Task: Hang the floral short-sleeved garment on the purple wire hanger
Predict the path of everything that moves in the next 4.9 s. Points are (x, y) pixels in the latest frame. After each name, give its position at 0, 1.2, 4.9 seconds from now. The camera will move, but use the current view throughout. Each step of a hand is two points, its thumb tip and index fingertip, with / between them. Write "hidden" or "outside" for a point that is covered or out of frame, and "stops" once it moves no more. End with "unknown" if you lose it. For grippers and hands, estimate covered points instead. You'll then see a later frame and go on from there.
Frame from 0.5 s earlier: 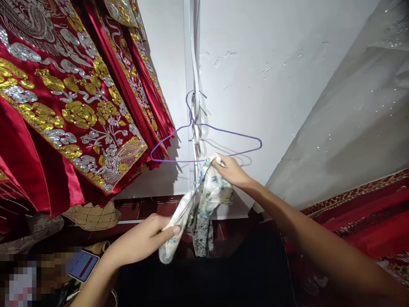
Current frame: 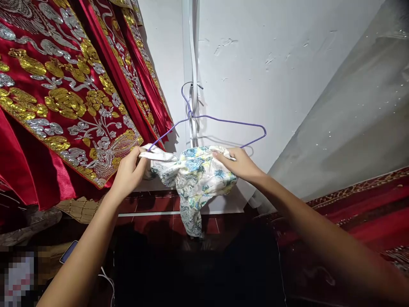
floral short-sleeved garment: (194, 177) (202, 180) (184, 178)
purple wire hanger: (198, 128) (193, 124) (189, 130)
left hand: (147, 155)/(151, 155) (156, 135)/(158, 141) (190, 223)/(195, 221)
right hand: (212, 154)/(231, 163) (281, 127)/(242, 137) (197, 194)/(195, 193)

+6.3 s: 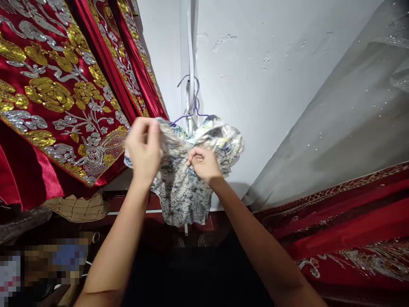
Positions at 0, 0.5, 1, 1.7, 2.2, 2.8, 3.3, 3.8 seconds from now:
floral short-sleeved garment: (185, 172) (199, 186) (191, 224) (186, 194) (194, 183) (198, 180) (199, 181) (211, 172)
purple wire hanger: (190, 119) (190, 119) (190, 119) (190, 119) (190, 119) (195, 123) (194, 122) (218, 103)
left hand: (152, 124)/(157, 130) (164, 177)/(165, 180) (196, 187)/(205, 181) (151, 184)/(151, 187) (154, 154)/(157, 156) (157, 132)/(160, 127) (151, 133)/(153, 126) (168, 122)/(176, 118)
right hand: (192, 160)/(191, 162) (211, 193)/(212, 183) (201, 202)/(186, 204) (222, 160)/(221, 163) (228, 159)/(231, 165) (252, 154)/(254, 149) (253, 129)/(233, 145) (286, 165)/(262, 157)

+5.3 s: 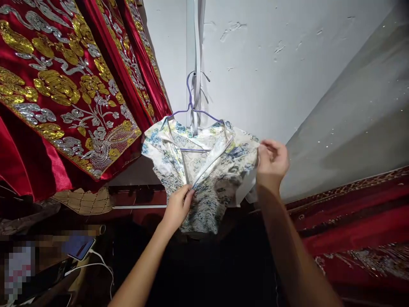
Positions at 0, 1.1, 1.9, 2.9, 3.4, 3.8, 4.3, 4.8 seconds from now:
floral short-sleeved garment: (201, 175) (200, 178) (203, 172) (209, 179) (183, 192) (182, 226) (202, 221) (195, 183)
purple wire hanger: (192, 121) (195, 113) stops
left hand: (197, 193)/(197, 198) (203, 135)/(188, 134) (205, 136)/(202, 140) (188, 143)/(179, 150) (140, 151)/(140, 155) (185, 192)/(185, 197) (192, 203)/(189, 217) (151, 177)/(154, 181)

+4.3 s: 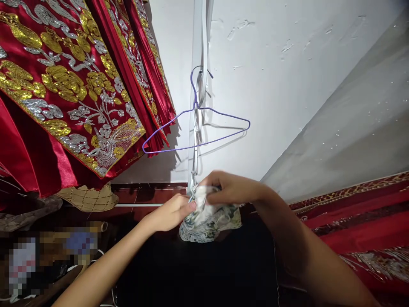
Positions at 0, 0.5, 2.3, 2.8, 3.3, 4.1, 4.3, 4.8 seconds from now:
floral short-sleeved garment: (206, 219) (199, 181) (205, 169) (190, 228) (178, 192) (187, 169) (188, 182) (184, 176)
purple wire hanger: (196, 122) (196, 122) (202, 110) (151, 182) (202, 149) (200, 106) (205, 121) (209, 123)
left hand: (196, 201)/(192, 215) (154, 175)/(156, 178) (137, 132)/(151, 135) (157, 128)/(164, 137) (176, 149)/(186, 150) (174, 185)/(167, 175) (165, 196)/(163, 190) (175, 202)/(174, 195)
right hand: (207, 205)/(205, 206) (225, 151)/(223, 150) (284, 124)/(251, 122) (232, 224)/(201, 185) (228, 178)/(231, 149) (231, 148)/(237, 110) (237, 162)/(243, 128) (197, 191)/(196, 205)

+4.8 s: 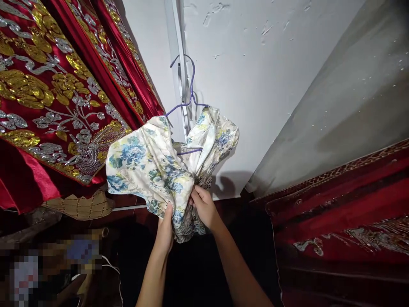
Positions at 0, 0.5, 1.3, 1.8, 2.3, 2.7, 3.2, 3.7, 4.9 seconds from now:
floral short-sleeved garment: (176, 175) (187, 168) (190, 164) (193, 174) (187, 170) (197, 196) (196, 225) (185, 193) (207, 168)
purple wire hanger: (190, 118) (179, 120) (179, 120) (179, 120) (179, 120) (179, 120) (179, 120) (179, 120) (192, 108)
left hand: (169, 202)/(169, 195) (195, 195)/(198, 190) (200, 200)/(200, 205) (194, 135)/(194, 135) (130, 168)/(135, 169) (167, 185)/(170, 185) (195, 204)/(202, 197) (168, 201)/(163, 206) (148, 121)/(147, 121)
right hand: (189, 189)/(190, 202) (197, 196)/(200, 210) (205, 106)/(201, 122) (195, 136)/(193, 149) (194, 182)/(195, 195) (204, 202)/(205, 215) (198, 212)/(195, 212) (198, 151)/(194, 141) (266, 108)/(254, 122)

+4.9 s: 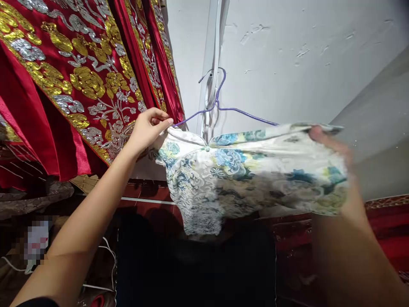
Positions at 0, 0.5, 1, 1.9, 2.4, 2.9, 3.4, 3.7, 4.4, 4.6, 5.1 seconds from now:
floral short-sleeved garment: (220, 175) (215, 174) (197, 195) (203, 174) (203, 161) (202, 173) (204, 166) (215, 168) (206, 174) (209, 174) (220, 173)
purple wire hanger: (217, 116) (216, 117) (163, 125) hidden hidden hidden (208, 113) stops
left hand: (174, 121)/(172, 121) (161, 136)/(162, 136) (187, 152)/(183, 133) (161, 155)/(165, 139) (196, 169)/(198, 158) (199, 184)/(201, 186) (216, 190)/(202, 187) (209, 137)/(190, 132) (211, 147)/(197, 143) (214, 153)/(205, 147) (223, 144)/(219, 151)
right hand: (291, 128)/(276, 139) (297, 134)/(275, 140) (212, 241)/(208, 213) unknown

